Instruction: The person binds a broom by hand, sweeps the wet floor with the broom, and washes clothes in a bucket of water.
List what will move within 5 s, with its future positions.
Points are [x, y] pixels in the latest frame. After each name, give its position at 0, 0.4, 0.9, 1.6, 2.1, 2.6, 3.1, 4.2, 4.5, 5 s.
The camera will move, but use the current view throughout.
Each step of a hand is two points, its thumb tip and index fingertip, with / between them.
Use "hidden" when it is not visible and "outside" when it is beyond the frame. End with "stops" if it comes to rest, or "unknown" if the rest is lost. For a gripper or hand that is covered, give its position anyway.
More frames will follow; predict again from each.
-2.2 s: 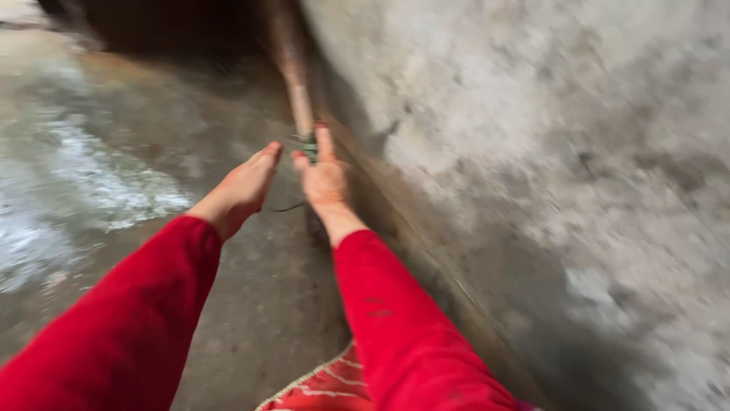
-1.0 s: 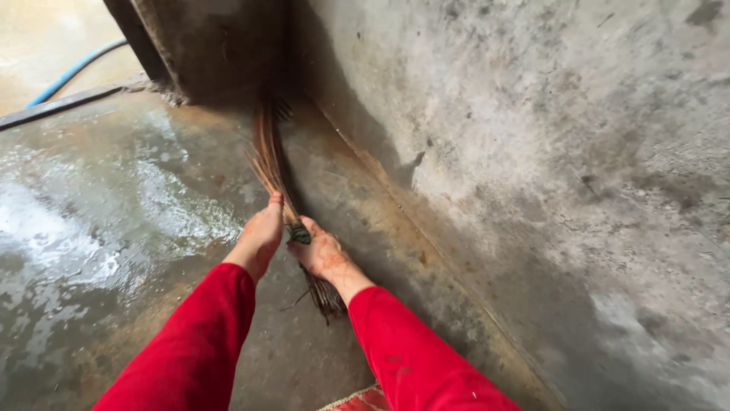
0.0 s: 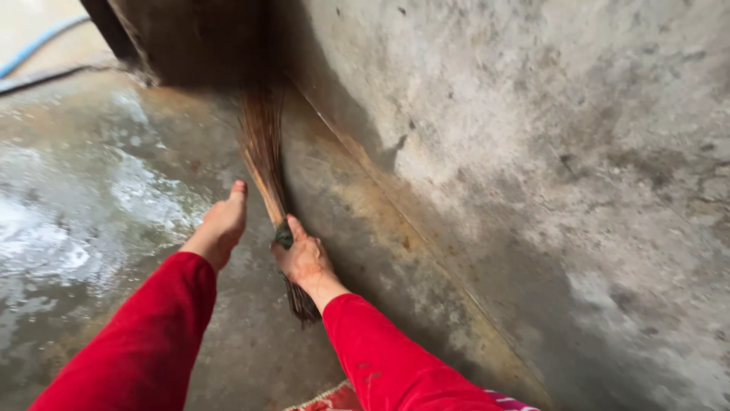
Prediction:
stick broom with green binding: [275, 208] [231, 231] [245, 216] [179, 192] [126, 79] [197, 180] [195, 211] [229, 209] [231, 222] [188, 243]
left hand: [238, 178]/[237, 210] [212, 191]/[210, 218] [206, 198]/[208, 222] [219, 229]/[226, 230] [120, 121]/[117, 96] [181, 195]/[181, 194] [182, 230]/[195, 243] [206, 222]/[214, 227] [199, 227]/[208, 235] [178, 247]/[190, 264]
right hand: [272, 244]/[292, 213] [259, 294]/[270, 249] [248, 255]/[267, 220] [220, 277]/[237, 230] [111, 117]/[142, 98] [186, 190]/[199, 195] [191, 229]/[198, 232] [224, 233]/[244, 229] [216, 255]/[238, 249] [180, 283]/[208, 265]

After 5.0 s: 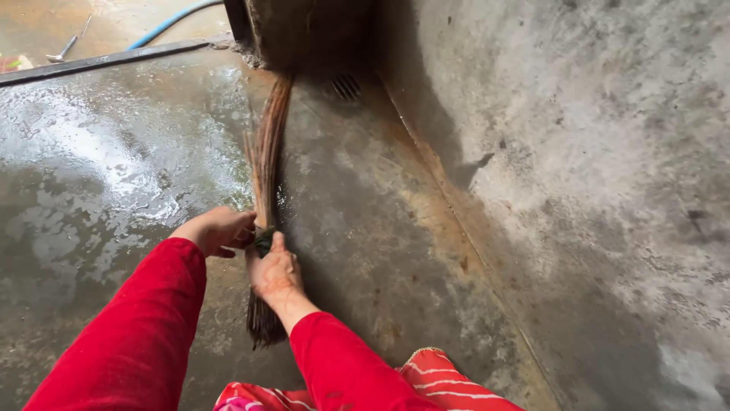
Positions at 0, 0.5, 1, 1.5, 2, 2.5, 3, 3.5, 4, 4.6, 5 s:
stick broom with green binding: [265, 211] [241, 212] [205, 214] [193, 205] [126, 206] [54, 210] [108, 107] [78, 145] [86, 172] [21, 188] outside
left hand: [254, 213]/[258, 231] [231, 227]/[243, 241] [211, 232]/[219, 242] [167, 218]/[182, 224] [119, 224]/[137, 232] [127, 241]/[147, 249] [167, 168]/[183, 172] [144, 194]/[161, 193] [103, 227]/[72, 205] [14, 269]/outside outside
right hand: [250, 247]/[275, 237] [247, 257]/[267, 237] [211, 258]/[229, 236] [184, 247]/[213, 230] [122, 260]/[152, 228] [142, 249]/[145, 214] [169, 148]/[173, 122] [151, 215]/[144, 173] [94, 225]/[115, 202] [90, 232]/[106, 216] [51, 225]/[78, 213]

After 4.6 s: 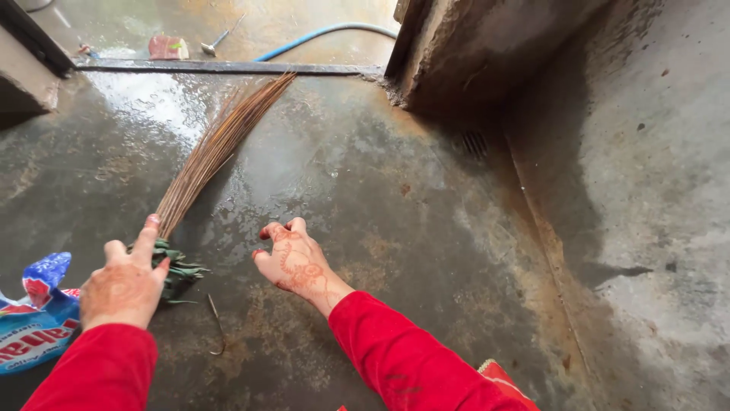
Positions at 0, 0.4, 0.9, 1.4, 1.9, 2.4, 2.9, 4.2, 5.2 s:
stick broom with green binding: [192, 183] [136, 187] [213, 163] [297, 126] [304, 93] [319, 139] [221, 190] [289, 120] [293, 112]
left hand: [171, 261]/[154, 218] [144, 270]/[110, 225] [208, 203]/[239, 203] [247, 183]/[260, 199] [253, 173]/[270, 187] [303, 183]/[303, 187] [207, 254]/[193, 220] [230, 178]/[247, 189] [249, 183]/[264, 194]
right hand: [257, 252]/[264, 233] [230, 240]/[242, 225] [248, 225]/[266, 193] [355, 177]/[364, 155] [373, 136]/[377, 102] [329, 200]/[351, 183] [260, 220]/[273, 201] [358, 157]/[363, 149] [356, 174]/[363, 125]

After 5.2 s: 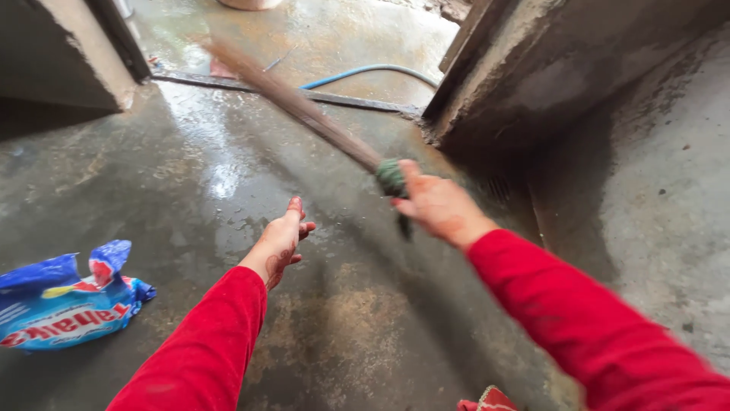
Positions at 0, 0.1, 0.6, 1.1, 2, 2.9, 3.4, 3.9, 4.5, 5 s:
stick broom with green binding: [348, 144] [313, 155] [383, 142] [323, 160] [183, 177] [249, 175] [341, 142] [351, 135] [305, 176] [246, 186]
left hand: [296, 200]/[303, 212] [301, 200]/[309, 211] [301, 202]/[307, 213] [336, 206]/[328, 193] [192, 245]/[159, 204] [273, 240]/[249, 219] [265, 234]/[255, 222] [269, 246]/[264, 233] [271, 243]/[264, 231] [66, 290]/[43, 265]
right hand: [396, 205]/[407, 163] [360, 215]/[375, 175] [435, 194]/[448, 162] [319, 228]/[337, 193] [242, 236]/[253, 243] [264, 220]/[287, 207] [377, 177]/[386, 148] [353, 167]/[378, 148] [305, 211]/[328, 198] [81, 271]/[91, 264]

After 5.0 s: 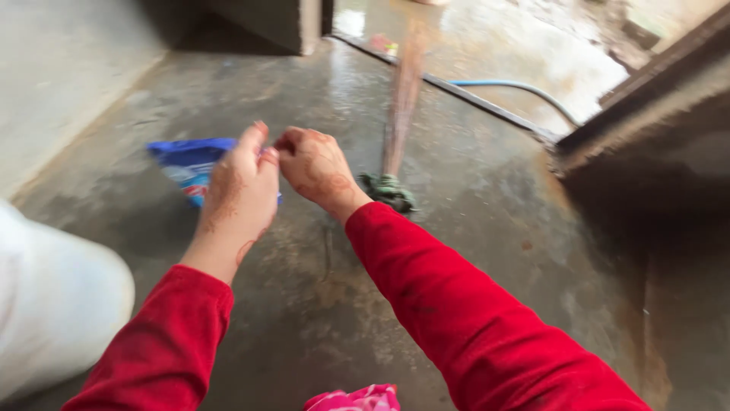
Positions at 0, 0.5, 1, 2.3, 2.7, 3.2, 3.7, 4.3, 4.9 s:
white bucket with water and clothes: [51, 303] [51, 303] outside [43, 164] stops
left hand: [268, 155]/[257, 133] outside outside [169, 118]/[180, 130] [18, 58]/[46, 74] outside [30, 64]/[56, 89] [145, 188]/[168, 190] outside/[4, 92]
right hand: [277, 148]/[280, 147] outside/[20, 207] outside/[2, 197] [189, 130]/[196, 148] [184, 151]/[177, 154] [105, 50]/[92, 63] [66, 37]/[53, 61] [212, 169]/[202, 170] [90, 39]/[91, 53]

